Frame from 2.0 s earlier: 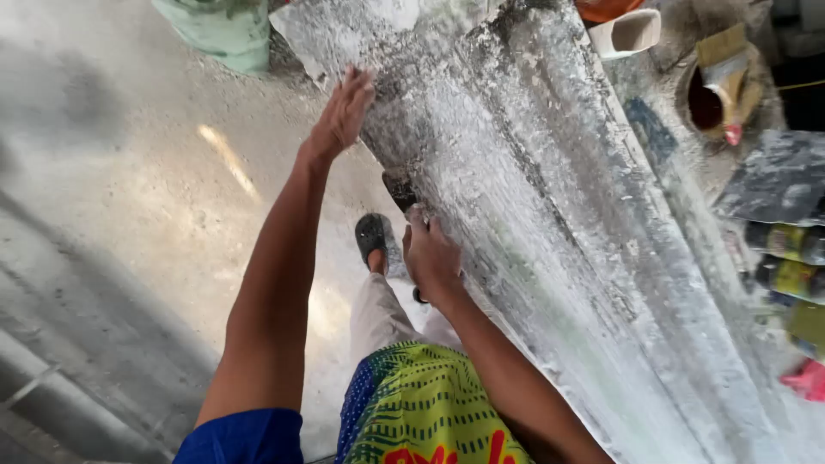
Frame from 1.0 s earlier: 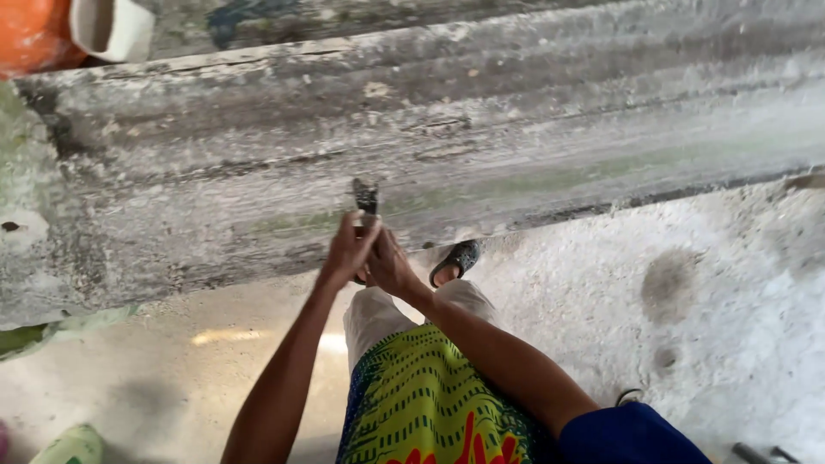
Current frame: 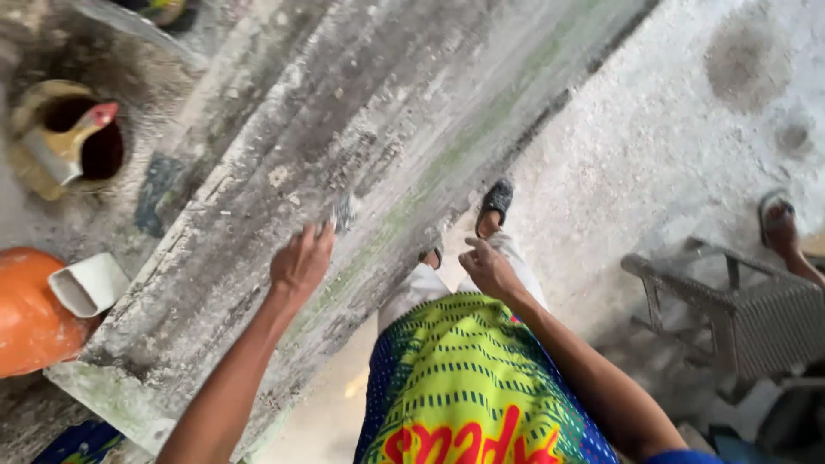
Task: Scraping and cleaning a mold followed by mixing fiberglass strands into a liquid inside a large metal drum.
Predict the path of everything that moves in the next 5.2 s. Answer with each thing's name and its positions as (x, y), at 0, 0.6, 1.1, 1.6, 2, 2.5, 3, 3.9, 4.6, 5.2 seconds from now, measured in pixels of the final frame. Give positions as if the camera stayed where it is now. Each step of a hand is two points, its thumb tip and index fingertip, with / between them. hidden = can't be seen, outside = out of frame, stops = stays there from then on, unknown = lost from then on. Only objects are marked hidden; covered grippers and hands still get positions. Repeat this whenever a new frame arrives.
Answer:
metal scraper with yellow and black handle: (335, 219) (380, 163) (476, 99) outside outside outside outside outside outside outside
left hand: (329, 241)/(327, 227) (382, 183)/(383, 164) (501, 106)/(497, 90) outside outside outside outside outside outside outside
right hand: (460, 260)/(464, 242) (545, 258)/(549, 250) (606, 193)/(600, 187) outside/(823, 74) outside outside outside outside outside outside

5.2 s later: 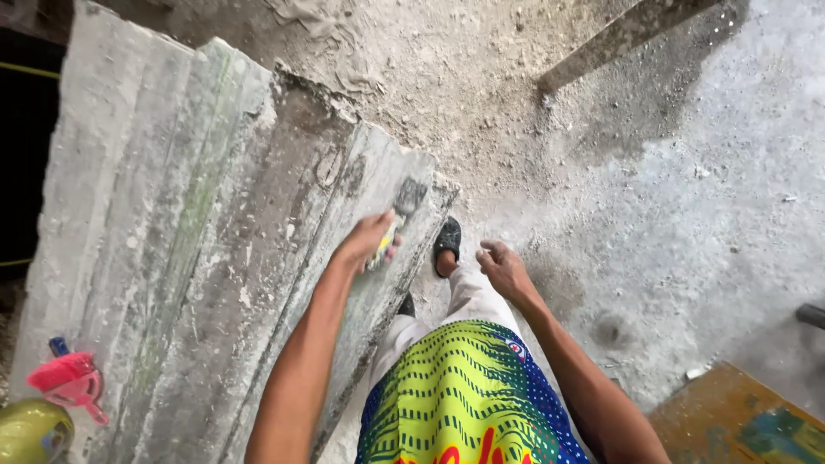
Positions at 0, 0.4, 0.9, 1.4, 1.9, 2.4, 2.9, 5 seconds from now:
metal scraper with yellow and black handle: (400, 217) (404, 193) (334, 341) (326, 414) (174, 440) (132, 406) (146, 402) hidden
pink-red plastic hand brush: (70, 382) (70, 382) (70, 382) (70, 382) (70, 382) (70, 382) (54, 354) outside
left hand: (392, 208)/(398, 219) (393, 185)/(402, 200) (333, 365)/(332, 363) outside outside outside outside outside
right hand: (477, 255)/(481, 248) (488, 247)/(491, 242) (416, 247)/(417, 235) outside outside (116, 457)/(105, 454) (101, 336)/(95, 347) outside

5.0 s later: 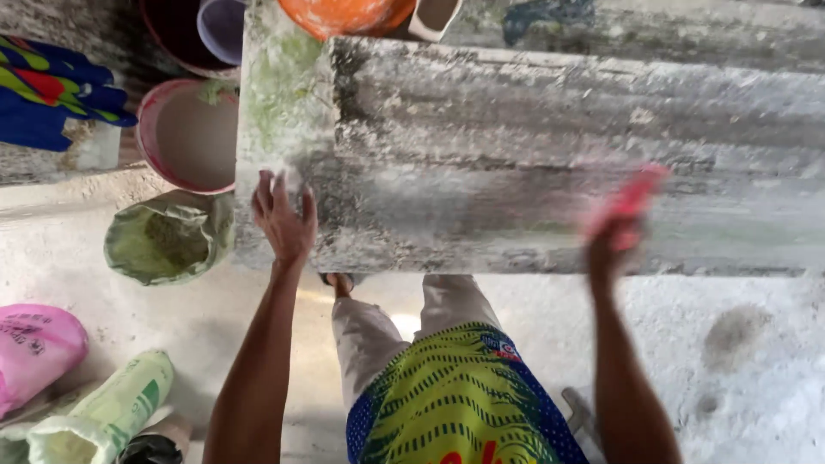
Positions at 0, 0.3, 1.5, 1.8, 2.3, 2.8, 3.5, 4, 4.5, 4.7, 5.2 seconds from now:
pink-red plastic hand brush: (628, 204) (434, 182) (277, 158) (220, 240) (184, 254) (148, 305) (754, 294) (603, 239) outside (785, 254) outside
left hand: (313, 190)/(288, 172) (323, 181)/(309, 154) (232, 218)/(242, 195) (229, 218)/(253, 220) (207, 220)/(233, 225) (124, 282)/(108, 286) (391, 245)/(388, 257) (575, 188)/(564, 185) (735, 172)/(733, 159) outside outside
right hand: (596, 225)/(611, 212) (423, 204)/(435, 186) (293, 190)/(287, 166) (266, 253)/(240, 234) (208, 273)/(211, 256) (186, 310)/(190, 309) (746, 292)/(746, 294) (572, 240)/(574, 249) outside (757, 262)/(750, 267) outside

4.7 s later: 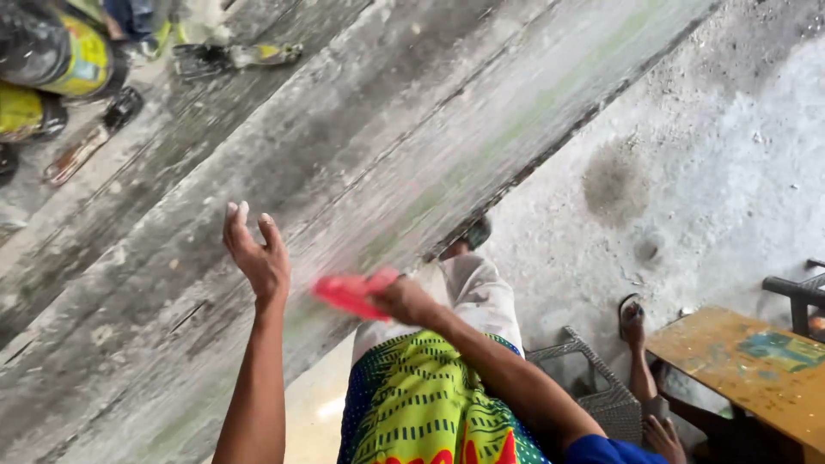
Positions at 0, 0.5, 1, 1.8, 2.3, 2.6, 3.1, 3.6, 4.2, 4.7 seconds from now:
pink-red plastic hand brush: (355, 294) (512, 75) outside outside outside outside outside outside outside outside
left hand: (262, 219)/(245, 208) (367, 159)/(347, 148) (415, 112)/(396, 105) (571, 11)/outside (611, 2)/outside (594, 52)/(573, 38) (602, 82)/(574, 84) (582, 169)/(554, 175) (532, 293)/(517, 294) (549, 346)/(541, 335)
right hand: (388, 274)/(387, 284) (540, 85)/(534, 81) outside outside outside outside outside outside outside outside

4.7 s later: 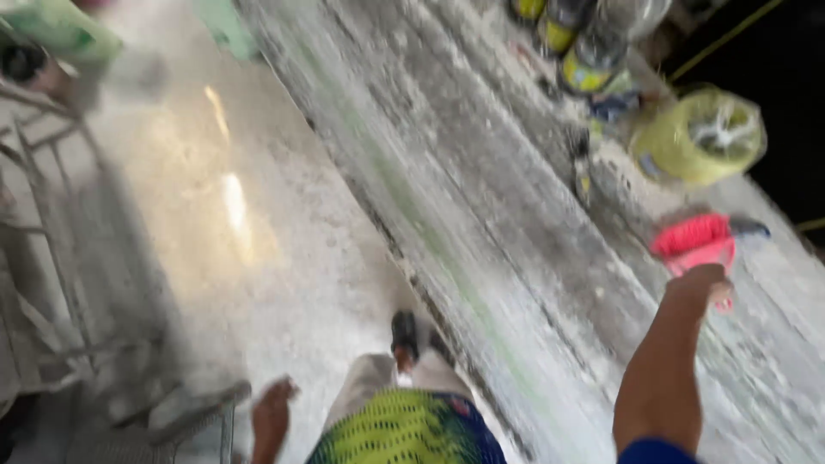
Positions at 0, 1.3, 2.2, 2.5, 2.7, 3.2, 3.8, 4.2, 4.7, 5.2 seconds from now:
left hand: (277, 378)/(288, 374) (81, 70)/(101, 50) outside outside outside outside outside outside outside outside
right hand: (661, 262)/(685, 277) (50, 96)/(37, 73) outside outside outside outside outside outside outside outside

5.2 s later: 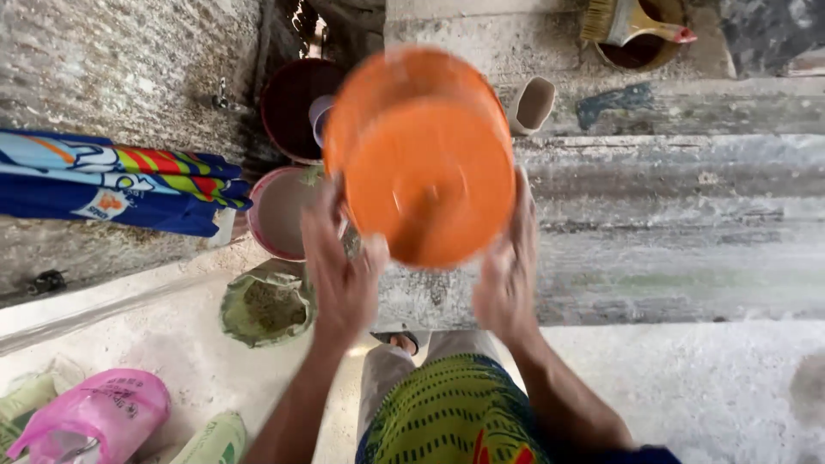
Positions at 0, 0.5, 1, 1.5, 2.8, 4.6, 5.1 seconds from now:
orange plastic bucket: (419, 157) (420, 298) (410, 301) (425, 297) (419, 239) (420, 277) (433, 293)
left hand: (373, 232)/(342, 172) (412, 334)/(389, 300) (386, 299)/(372, 281) (285, 358)/(336, 296) (412, 303)/(408, 282) unknown
right hand: (501, 236)/(510, 165) (465, 321)/(478, 293) (457, 294)/(462, 276) (558, 405)/(512, 323) (475, 342)/(502, 312) (465, 321)/(458, 287) (462, 338)/(477, 326)

